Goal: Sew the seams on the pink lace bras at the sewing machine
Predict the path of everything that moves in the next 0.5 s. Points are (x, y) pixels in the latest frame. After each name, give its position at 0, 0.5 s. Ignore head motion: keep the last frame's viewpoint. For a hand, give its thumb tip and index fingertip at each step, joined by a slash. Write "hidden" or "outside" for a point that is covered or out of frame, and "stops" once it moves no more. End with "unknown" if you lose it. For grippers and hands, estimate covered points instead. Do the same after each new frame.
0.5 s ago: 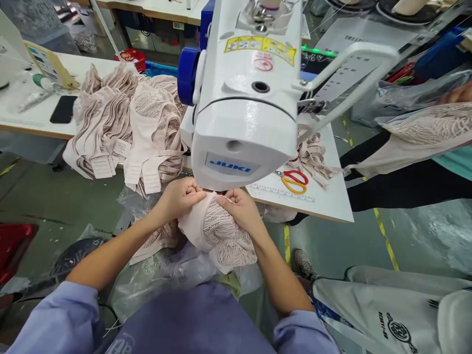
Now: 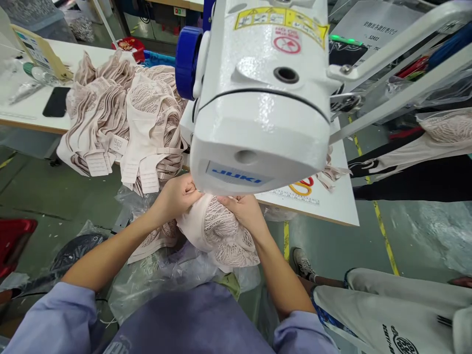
left hand: (201, 190)/(194, 195) (192, 194)/(183, 197)
right hand: (217, 195)/(221, 196) (221, 246)/(219, 235)

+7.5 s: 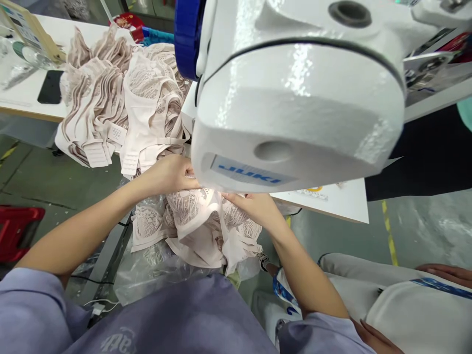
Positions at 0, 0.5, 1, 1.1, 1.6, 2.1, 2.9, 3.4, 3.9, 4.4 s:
pink lace bra: (206, 216) (210, 212) (207, 213) (209, 214) (210, 211) (216, 213) (209, 272) (202, 250) (207, 255) (210, 270)
right hand: (221, 192)/(222, 183) (223, 192)/(224, 179) (222, 192)/(226, 183) (224, 192)/(229, 185) (239, 193)/(228, 190) (248, 218)/(239, 206) (213, 258)/(214, 239) (204, 245)/(208, 253) (212, 239)/(209, 251) (206, 256)/(212, 240)

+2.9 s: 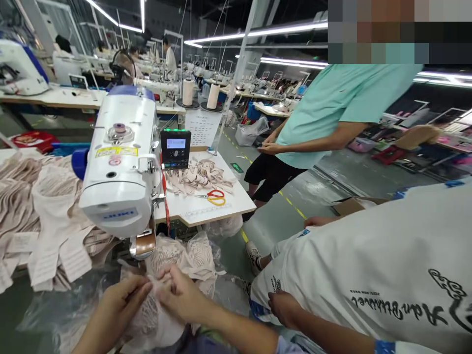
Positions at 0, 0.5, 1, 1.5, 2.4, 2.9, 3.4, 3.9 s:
pink lace bra: (156, 317) (147, 302) (154, 303) (163, 316) (148, 271) stops
left hand: (149, 282)/(146, 293) (148, 272)/(149, 272) (150, 278)/(153, 268) (156, 286)/(144, 306) (129, 244)/(128, 245) (129, 243)/(128, 246) (128, 241)/(129, 239) (129, 243)/(126, 245)
right hand: (154, 297)/(156, 284) (148, 295)/(156, 303) (153, 285)/(156, 301) (151, 304)/(157, 288) (151, 243)/(169, 247) (152, 242)/(162, 247) (153, 240)/(167, 246) (158, 240)/(168, 246)

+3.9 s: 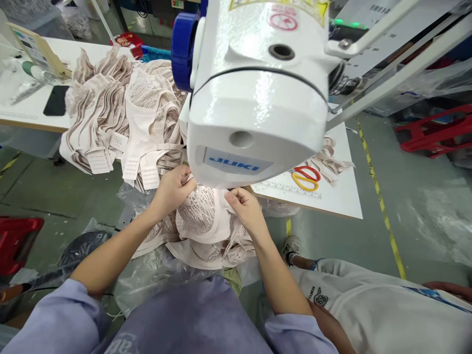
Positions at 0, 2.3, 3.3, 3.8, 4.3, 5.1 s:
pink lace bra: (204, 214) (227, 247) stops
thread snips on a red cord: hidden hidden hidden (275, 236) (268, 244) (228, 229)
left hand: (195, 181)/(192, 182) (187, 259)/(191, 247) (180, 213)/(201, 210) (205, 209)/(208, 208) (211, 207)/(210, 207) (201, 187)/(193, 198)
right hand: (226, 193)/(232, 203) (246, 190)/(235, 191) unknown

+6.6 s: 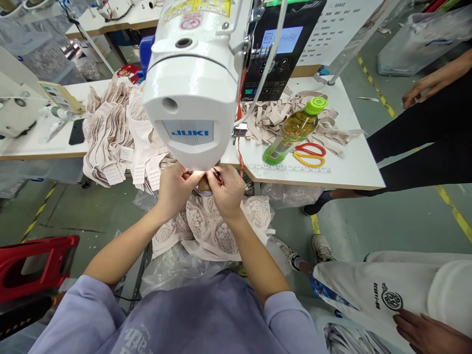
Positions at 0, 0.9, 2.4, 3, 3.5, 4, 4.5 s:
pink lace bra: (214, 228) (214, 228) (214, 228) (214, 228) (214, 228) (214, 228) (235, 226)
thread snips on a red cord: (218, 178) (219, 206) hidden hidden hidden hidden hidden
left hand: (200, 171)/(187, 183) (211, 192)/(210, 199) (202, 174)/(200, 183) (204, 173)/(199, 184) (207, 173)/(194, 190) (204, 183)/(202, 183) (219, 234)/(222, 232)
right hand: (209, 171)/(206, 173) (223, 195)/(216, 210) (268, 216)/(269, 213) (264, 199)/(262, 196) (216, 173)/(206, 169) (216, 163)/(216, 172) (257, 232)/(258, 220)

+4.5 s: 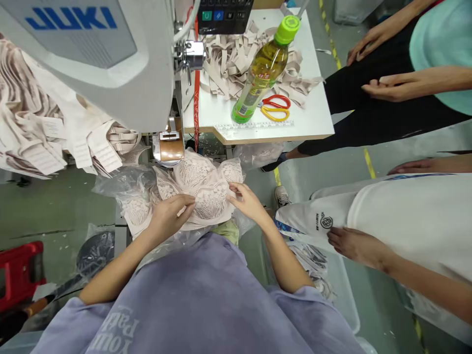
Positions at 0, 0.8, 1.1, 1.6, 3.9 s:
pink lace bra: (206, 195) (203, 226) (173, 202) (164, 179) (206, 190)
left hand: (191, 207)/(195, 204) (204, 212)/(191, 212) (164, 178)/(160, 188) (151, 147)/(149, 149) (145, 192)/(148, 182)
right hand: (229, 195)/(229, 184) (196, 207)/(199, 204) (182, 182)/(200, 196) (179, 152)/(200, 161) (282, 164)/(283, 177)

